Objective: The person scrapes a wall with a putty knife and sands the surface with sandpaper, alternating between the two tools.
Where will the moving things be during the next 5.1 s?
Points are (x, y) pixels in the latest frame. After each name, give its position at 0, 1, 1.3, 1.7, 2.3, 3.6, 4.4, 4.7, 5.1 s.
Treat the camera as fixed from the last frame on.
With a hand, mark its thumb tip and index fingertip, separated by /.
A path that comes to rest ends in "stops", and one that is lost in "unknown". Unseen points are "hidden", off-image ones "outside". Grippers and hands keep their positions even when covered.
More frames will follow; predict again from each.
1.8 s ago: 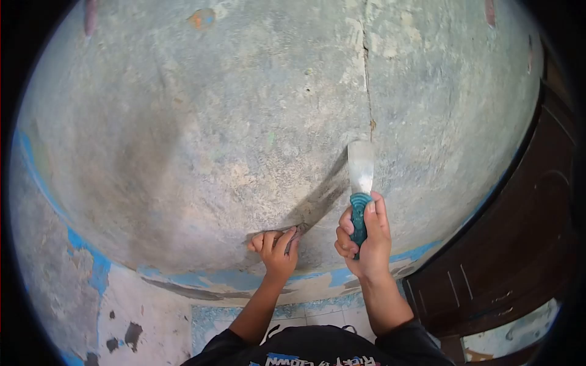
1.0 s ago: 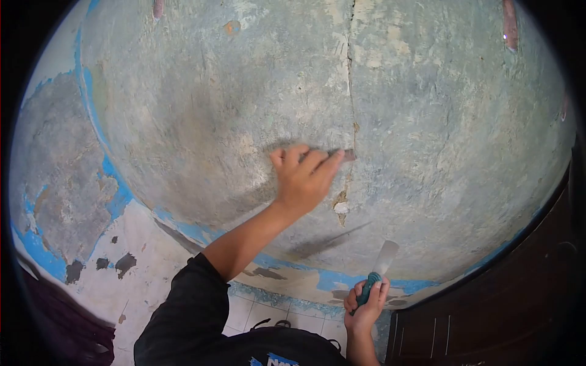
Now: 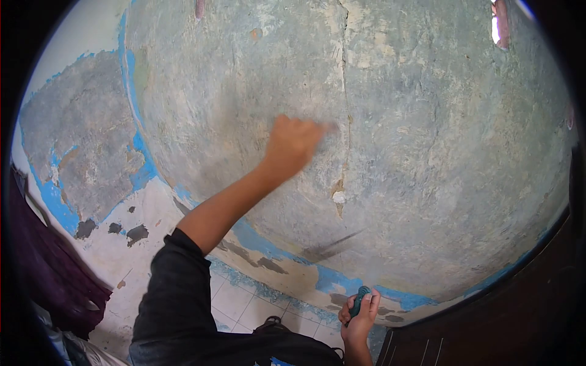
putty knife with teal handle: (364, 288) (354, 285) (362, 287) (368, 283) (372, 280) (389, 288) (396, 300) (390, 301) (386, 298)
folded piece of sandpaper: (327, 128) (360, 148) (363, 128) (363, 127) (367, 116) (377, 132) (390, 124) (390, 145) (339, 164)
left hand: (313, 131)/(328, 128) (348, 146)/(359, 142) (347, 126)/(358, 124) (347, 126)/(367, 129) (352, 119)/(363, 120) (366, 135)/(377, 133) (371, 125)/(383, 122) (376, 146)/(386, 147) (356, 218)/(363, 218)
right hand: (369, 294)/(367, 289) (354, 292)/(354, 288) (363, 294)/(362, 290) (369, 289)/(368, 285) (375, 287)/(373, 283) (390, 296)/(388, 291) (396, 307)/(394, 303) (389, 308)/(389, 304) (386, 305)/(385, 301)

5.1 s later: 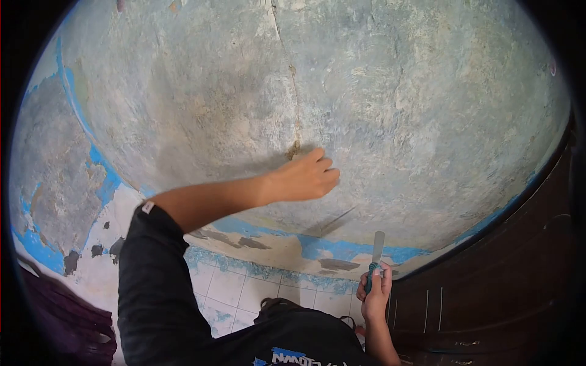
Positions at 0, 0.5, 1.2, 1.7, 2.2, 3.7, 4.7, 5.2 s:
putty knife with teal handle: (375, 262) (372, 209) (294, 119) (261, 64) (249, 75) (289, 37) (252, 69) (242, 71)
folded piece of sandpaper: (288, 124) (234, 161) (201, 167) stops
left hand: (322, 181)/(331, 179) (237, 162)/(235, 158) (204, 167)/(200, 162) stops
right hand: (375, 270)/(374, 265) (367, 224)/(375, 208) (303, 139)/(297, 110) (273, 82)/(261, 50) (256, 98)/(245, 66) (282, 69)/(283, 38) (258, 95)/(244, 65) (242, 93)/(239, 67)

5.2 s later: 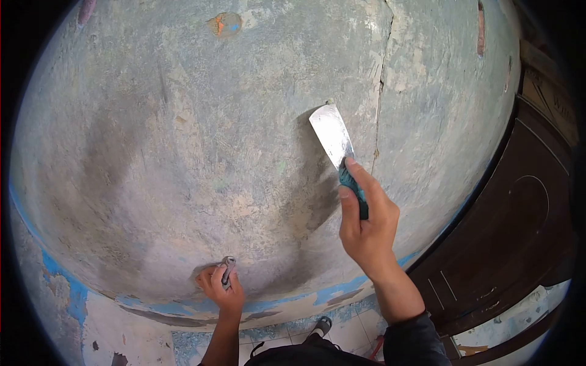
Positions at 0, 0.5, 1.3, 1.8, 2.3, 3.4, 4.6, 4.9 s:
putty knife with teal handle: (344, 162) (367, 150) (353, 158) (350, 156) (368, 164) (370, 150) (386, 118) (400, 118)
folded piece of sandpaper: (227, 271) (227, 271) (226, 270) (227, 270) (226, 270) (226, 271) (236, 262) (243, 261)
left hand: (230, 269)/(222, 267) (230, 268)/(222, 266) (231, 268)/(223, 267) (229, 269)/(222, 267) (231, 268)/(222, 267) (231, 269)/(222, 266) (239, 261)/(231, 254) (246, 261)/(240, 254)
right hand: (342, 190)/(348, 159) (374, 177)/(371, 146) (361, 185)/(357, 155) (352, 181)/(355, 155) (369, 190)/(371, 163) (378, 175)/(372, 147) (410, 132)/(395, 119) (416, 127)/(399, 113)

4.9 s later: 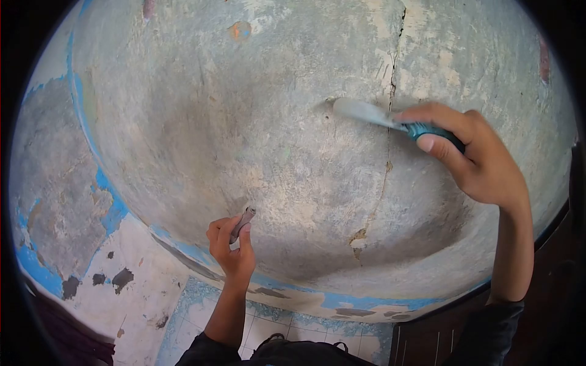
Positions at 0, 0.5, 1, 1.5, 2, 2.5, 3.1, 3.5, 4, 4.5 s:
putty knife with teal handle: (401, 125) (381, 138) (380, 146) (352, 250) (345, 237) (300, 209) (298, 262) (308, 310) (300, 297) (296, 295)
folded piece of sandpaper: (243, 223) (243, 180) (271, 144) (268, 230) (238, 228) (219, 221) (223, 230) (249, 263) (255, 259) (260, 260)
left hand: (246, 225)/(241, 216) (248, 182)/(241, 171) (273, 153)/(268, 138) (271, 231)/(265, 223) (245, 228)/(239, 220) (223, 223)/(218, 215) (228, 230)/(223, 224) (251, 264)/(250, 258) (255, 260)/(258, 255) (258, 261)/(262, 256)
right hand: (419, 139)/(402, 120) (398, 144)/(376, 143) (395, 155)/(373, 151) (360, 259)/(349, 251) (352, 250)/(344, 237) (301, 221)/(301, 207) (298, 272)/(299, 260) (309, 313)/(306, 311) (301, 300)/(299, 298) (297, 297)/(294, 295)

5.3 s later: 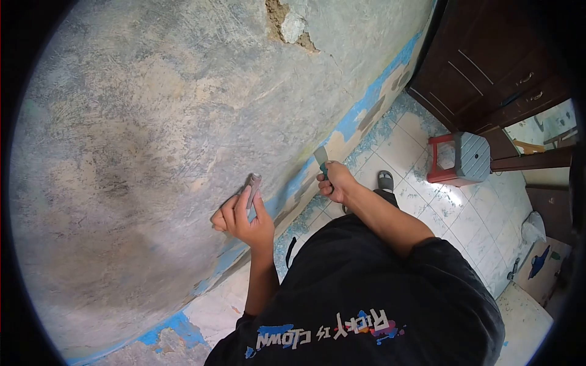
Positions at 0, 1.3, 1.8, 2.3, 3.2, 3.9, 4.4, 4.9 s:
putty knife with teal handle: (323, 166) (322, 167) (326, 163) (322, 166) (325, 165) (324, 167) (322, 167) (318, 182)
right hand: (325, 164)/(320, 165) (323, 165)/(320, 167) (327, 161)/(324, 162) (325, 164)/(320, 165) (325, 165)/(321, 166) (325, 164)/(320, 167) (325, 165)/(320, 168) (319, 178)/(317, 181)

